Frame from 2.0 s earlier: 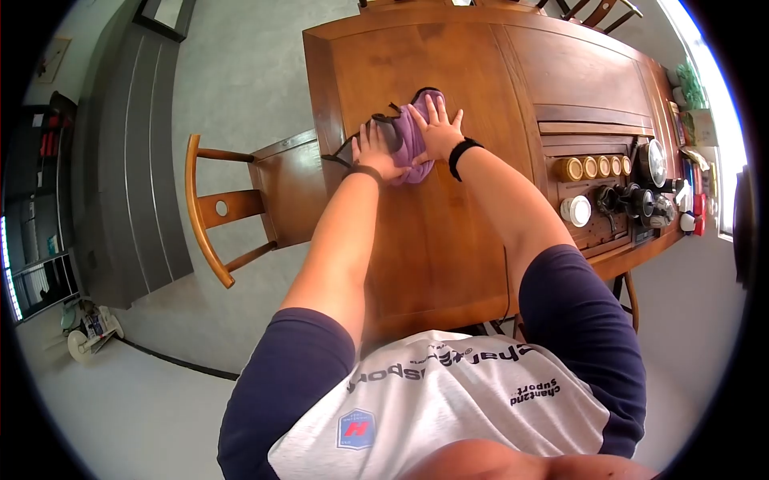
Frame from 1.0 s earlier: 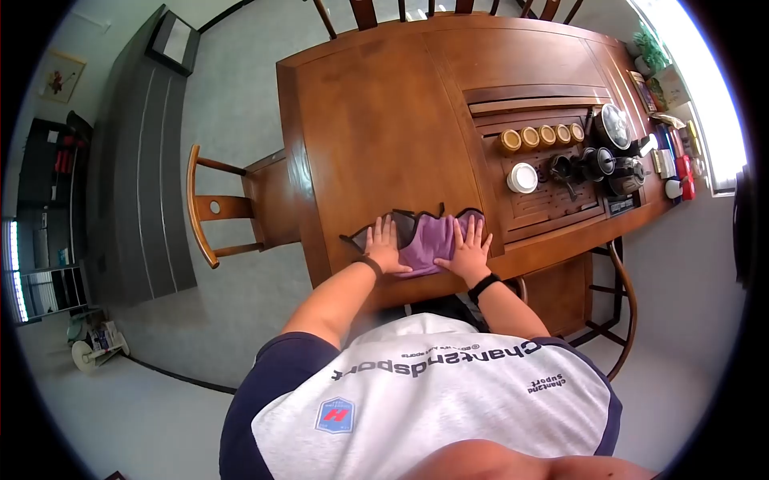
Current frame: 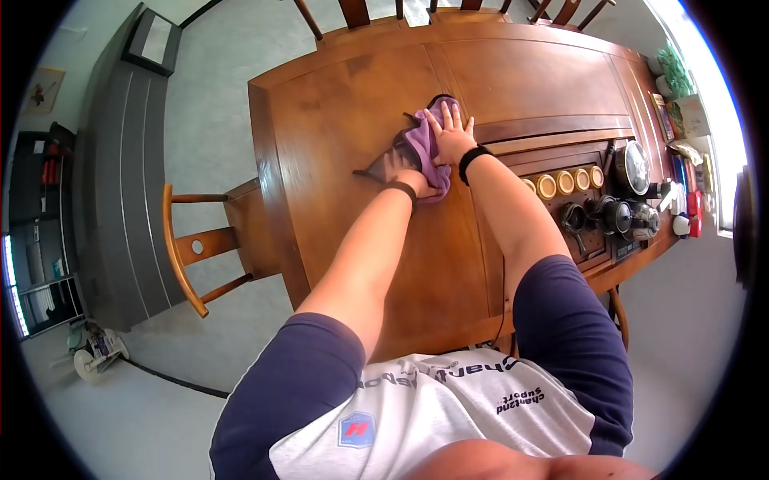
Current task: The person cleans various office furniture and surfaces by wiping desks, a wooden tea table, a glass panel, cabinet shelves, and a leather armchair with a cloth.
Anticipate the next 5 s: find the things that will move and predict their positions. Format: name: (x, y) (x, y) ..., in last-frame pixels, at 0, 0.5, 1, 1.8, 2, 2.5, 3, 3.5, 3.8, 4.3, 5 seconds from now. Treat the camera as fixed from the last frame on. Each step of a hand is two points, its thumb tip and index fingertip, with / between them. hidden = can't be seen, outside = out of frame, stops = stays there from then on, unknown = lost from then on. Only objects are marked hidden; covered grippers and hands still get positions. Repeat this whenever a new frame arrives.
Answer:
purple and gray cleaning cloth: (419, 149) (415, 188) (374, 341) (358, 345) (328, 341) (309, 337) (232, 338) (186, 334) (169, 354) (118, 334) (133, 320)
left hand: (437, 192)/(423, 154) (436, 229)/(411, 188) (378, 359)/(360, 333) (304, 434)/(304, 432) (307, 446)/(308, 442) (284, 441)/(285, 435) (249, 435)/(256, 433) (240, 423)/(246, 421) (231, 412)/(236, 410) (202, 403)/(206, 402) (209, 402)/(214, 400)
right hand: (437, 165)/(428, 110) (429, 200)/(434, 158) (395, 348)/(387, 323) (358, 355)/(376, 328) (334, 350)/(333, 329) (300, 331)/(296, 320) (258, 332)/(256, 323) (186, 336)/(189, 328) (165, 354)/(167, 347) (123, 333)/(113, 330) (134, 323)/(130, 323)

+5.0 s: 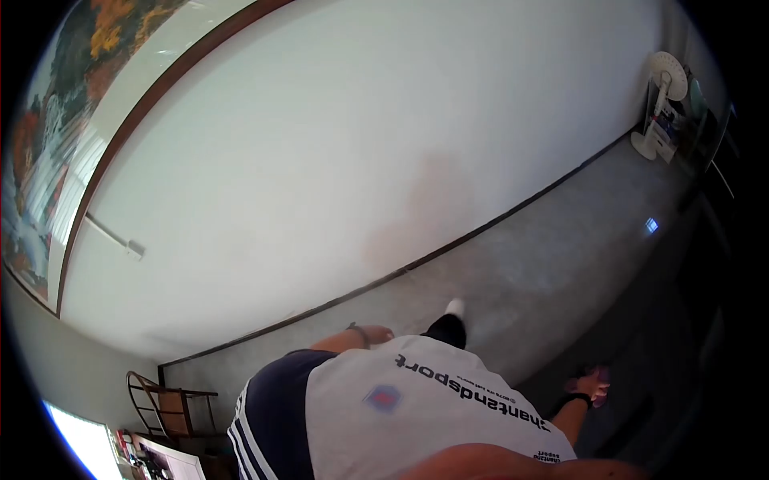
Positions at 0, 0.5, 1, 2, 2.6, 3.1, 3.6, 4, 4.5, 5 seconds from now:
purple and gray cleaning cloth: (589, 383) (572, 404) (575, 402) (555, 401) (541, 440) (568, 448) (636, 342) (655, 321) (696, 232) (729, 185)
left hand: (389, 339)/(387, 340) (387, 330)/(380, 329) (479, 291)/(479, 292) (479, 361)/(480, 359) (522, 395)/(527, 392) (543, 434)/(548, 428) (638, 303)/(639, 302) (658, 259)/(659, 262) (696, 229)/(696, 222) (722, 186)/(724, 170)
right hand: (586, 380)/(600, 367) (568, 399)/(577, 390) (569, 400)/(580, 388) (555, 402)/(575, 402) (536, 440)/(539, 451) (567, 449)/(571, 454) (633, 344)/(642, 351) (659, 320)/(659, 327) (693, 233)/(698, 233) unknown

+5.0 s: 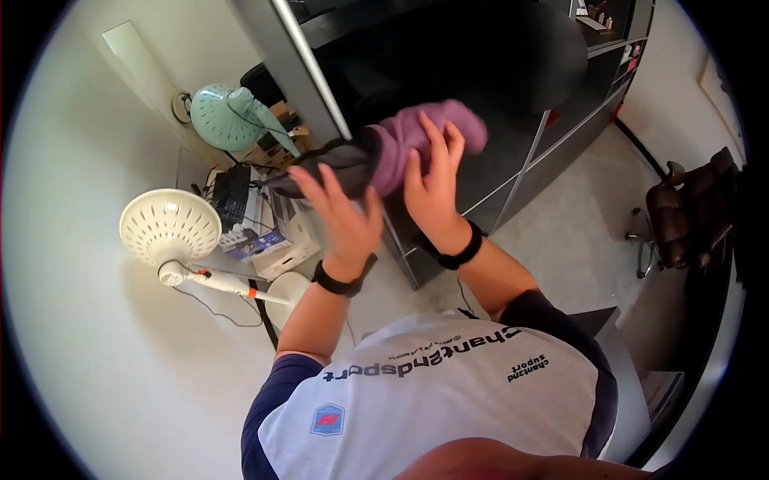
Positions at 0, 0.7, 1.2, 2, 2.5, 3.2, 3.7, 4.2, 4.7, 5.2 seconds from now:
purple and gray cleaning cloth: (384, 152) (406, 159) (395, 166) (404, 159) (361, 88) (337, 98) (412, 81) (423, 179) (457, 53) (453, 90)
left hand: (369, 189)/(321, 162) (376, 199)/(319, 164) (354, 204)/(356, 178) (355, 200)/(362, 182) (325, 146)/(325, 119) (345, 168)/(322, 129) (367, 197)/(317, 155) (386, 211)/(375, 187) (436, 121)/(381, 90) (440, 126)/(399, 96)
right hand: (417, 151)/(426, 117) (392, 177)/(445, 129) (381, 183)/(416, 138) (393, 159)/(442, 118) (337, 117)/(367, 43) (320, 132)/(338, 66) (400, 75)/(459, 22) (420, 188)/(459, 154) (446, 45)/outside (444, 98)/(474, 49)

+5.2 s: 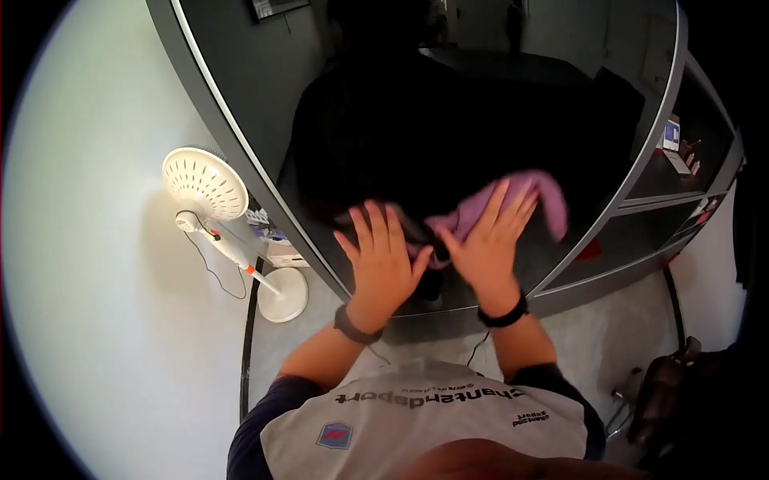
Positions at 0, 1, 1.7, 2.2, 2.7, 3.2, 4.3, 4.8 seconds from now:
purple and gray cleaning cloth: (452, 221) (458, 166) (522, 231) (457, 172) (506, 255) (566, 220) (568, 113) (533, 75)
left hand: (424, 250)/(384, 206) (394, 241)/(378, 188) (452, 281)/(450, 246) (427, 238)/(392, 188) (437, 282)/(423, 254) (477, 252)/(473, 216) (423, 242)/(397, 194) (436, 258)/(416, 206)
right hand: (437, 225)/(502, 180) (435, 170)/(514, 109) (512, 223)/(577, 205) (454, 182)/(486, 118) (505, 241)/(558, 230) (582, 195)/(620, 191) (582, 81)/(612, 30) (525, 35)/outside

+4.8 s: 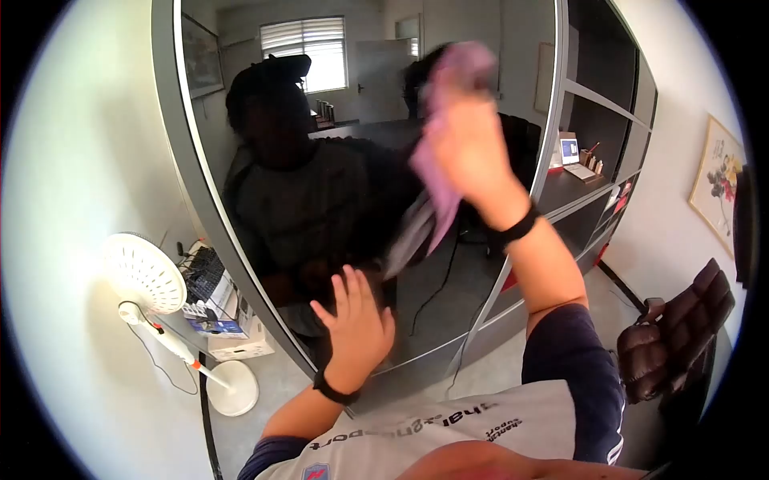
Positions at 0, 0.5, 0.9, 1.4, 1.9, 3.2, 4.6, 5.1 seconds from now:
purple and gray cleaning cloth: (440, 156) (252, 195) (471, 49) (448, 55) (360, 310) (285, 247) (437, 345) (501, 279)
left hand: (385, 311)/(361, 273) (376, 308)/(341, 261) (320, 314)/(299, 248) (329, 305)/(302, 254) (264, 300)/(228, 278) (255, 303)/(231, 287) (271, 319)/(232, 302) (259, 320)/(216, 309)
right hand: (433, 126)/(434, 84) (282, 230)/(257, 198) outside outside (369, 321)/(363, 302) (298, 261)/(285, 246) (437, 329)/(454, 320) (497, 274)/(515, 264)

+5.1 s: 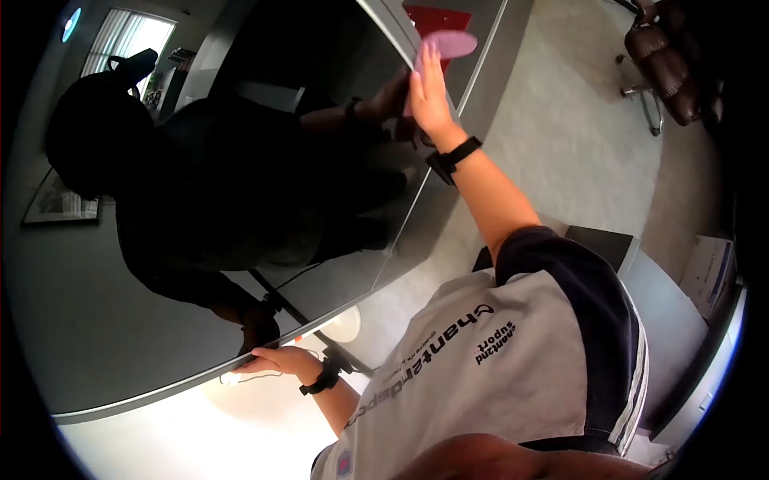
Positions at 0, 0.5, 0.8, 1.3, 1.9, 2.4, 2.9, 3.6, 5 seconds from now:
purple and gray cleaning cloth: (424, 74) (405, 57) (433, 114) outside outside outside outside outside outside
left hand: (250, 350)/(230, 365) (241, 364)/(229, 373) (242, 363)/(229, 371) (363, 292)/(325, 290) (444, 87)/(420, 59) outside outside outside outside
right hand: (414, 74)/(426, 46) (387, 96)/(378, 53) (419, 134)/(403, 101) (364, 25)/outside (370, 1)/outside outside outside outside outside

